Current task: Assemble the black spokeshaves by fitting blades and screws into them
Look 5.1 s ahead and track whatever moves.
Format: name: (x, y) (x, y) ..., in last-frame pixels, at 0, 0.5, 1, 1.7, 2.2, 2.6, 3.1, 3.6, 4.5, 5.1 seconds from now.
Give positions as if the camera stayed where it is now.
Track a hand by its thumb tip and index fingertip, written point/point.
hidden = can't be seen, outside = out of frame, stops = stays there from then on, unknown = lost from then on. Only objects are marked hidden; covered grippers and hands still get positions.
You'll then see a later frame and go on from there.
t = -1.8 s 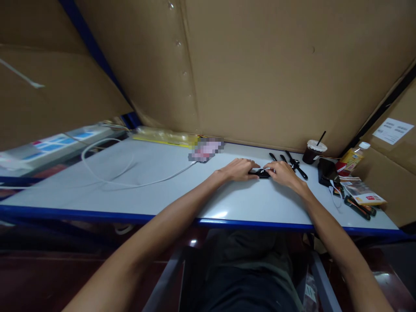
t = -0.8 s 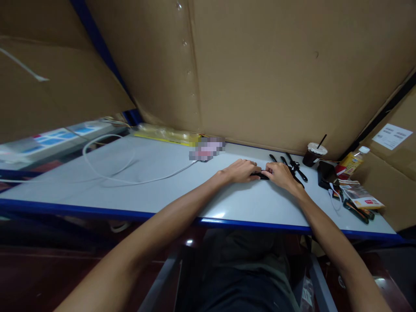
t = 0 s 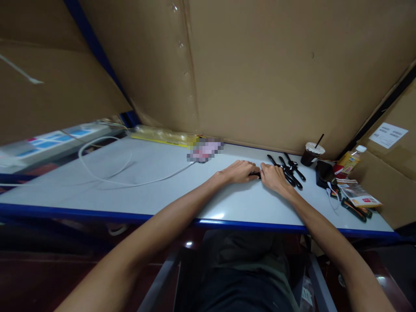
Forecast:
black watch-shaped spokeshave: (259, 173) (258, 174) (264, 170) (264, 170) (277, 173) (276, 170) (273, 163) stops
black watch-shaped spokeshave: hidden hidden hidden hidden (293, 160) (264, 170) (262, 171) (266, 171) (261, 174) (261, 174)
black watch-shaped spokeshave: (282, 169) (282, 169) (282, 169) (282, 169) (282, 169) (282, 169) (282, 169) (283, 167) (278, 160) (278, 160)
left hand: (256, 177)/(256, 176) (256, 175)/(254, 173) (252, 164)/(252, 160) (252, 166)/(253, 164) (267, 176)/(272, 172) (261, 169)/(263, 160) (255, 172)/(260, 171) (253, 171)/(260, 171) (264, 180)/(263, 174) (263, 181)/(260, 176)
right hand: (261, 171)/(261, 170) (260, 170)/(261, 169) (300, 160)/(301, 163) (293, 162)/(297, 165) (293, 155)/(297, 157) (263, 170)/(266, 170) (266, 168)/(265, 167) (288, 177)/(290, 169) (262, 173)/(266, 175) (264, 174)/(265, 175)

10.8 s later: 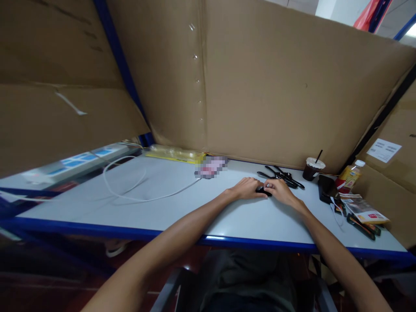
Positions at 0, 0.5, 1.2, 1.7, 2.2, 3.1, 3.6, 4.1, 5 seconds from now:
left hand: (267, 197)/(263, 190) (267, 197)/(263, 190) (267, 197)/(263, 190) (266, 196)/(263, 191) (267, 197)/(261, 188) (266, 196)/(256, 193) (266, 195)/(264, 185) (263, 192)/(273, 185) (262, 192)/(272, 185)
right hand: (265, 190)/(264, 190) (265, 189)/(264, 190) (266, 190)/(265, 188) (266, 191)/(264, 191) (265, 189)/(266, 189) (275, 180)/(269, 179) (282, 174)/(281, 178) (292, 173)/(291, 175) (301, 180)/(299, 179)

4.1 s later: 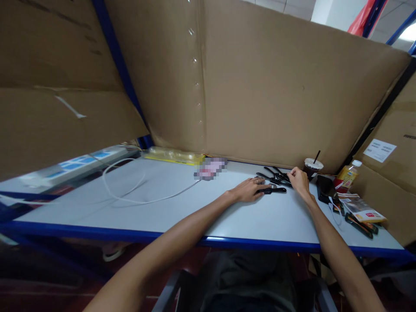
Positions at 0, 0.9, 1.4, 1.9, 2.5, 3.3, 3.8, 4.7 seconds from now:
black watch-shaped spokeshave: (274, 180) (274, 180) (274, 180) (274, 180) (265, 187) (260, 198) stops
black watch-shaped spokeshave: (268, 190) (267, 190) (266, 190) (268, 186) (251, 179) stops
black watch-shaped spokeshave: (285, 177) (285, 177) (285, 177) (289, 176) (277, 176) stops
left hand: (262, 193)/(272, 186) (261, 193)/(272, 186) (261, 192)/(271, 186) (258, 189)/(265, 182) (246, 163)/(248, 166) (268, 175)/(263, 186) (275, 182)/(268, 186) (269, 176)/(265, 186)
right hand: (290, 174)/(290, 176) (300, 181)/(298, 180) (300, 187)/(297, 184) (295, 182)/(298, 186) (276, 191)/(280, 192) (270, 178)/(269, 183) (272, 177)/(273, 183) (268, 175)/(267, 180)

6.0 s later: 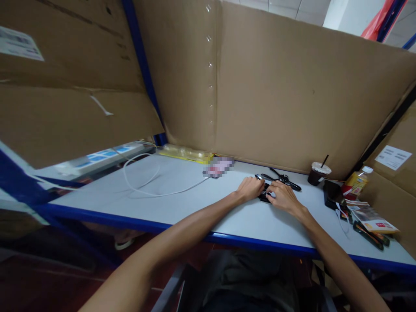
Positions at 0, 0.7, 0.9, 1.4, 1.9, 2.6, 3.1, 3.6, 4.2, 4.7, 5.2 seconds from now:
right hand: (267, 195)/(266, 194) (268, 194)/(267, 196) (268, 193)/(267, 195) (274, 195)/(264, 195) (273, 194)/(268, 195) (272, 197)/(266, 201) (272, 197)/(267, 203) (272, 197)/(267, 203) (272, 197)/(269, 203) (272, 197)/(268, 203) (266, 197)/(264, 195)

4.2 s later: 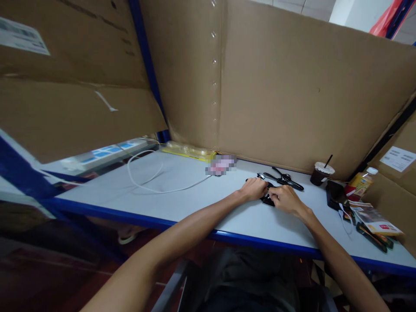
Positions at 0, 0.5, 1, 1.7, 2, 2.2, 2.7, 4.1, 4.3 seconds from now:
left hand: (264, 189)/(263, 191) (264, 189)/(264, 191) (265, 189)/(264, 191) (264, 189)/(263, 191) (264, 188)/(263, 191) (263, 189)/(263, 190) (264, 187)/(263, 191) (274, 184)/(271, 188) (274, 187)/(270, 191)
right hand: (275, 196)/(271, 202) (274, 197)/(270, 202) (269, 196)/(267, 194) (266, 196)/(273, 192) (267, 195)/(270, 191) (267, 194)/(267, 193) (266, 194)/(269, 194) (277, 181)/(278, 186) (276, 181)/(277, 186)

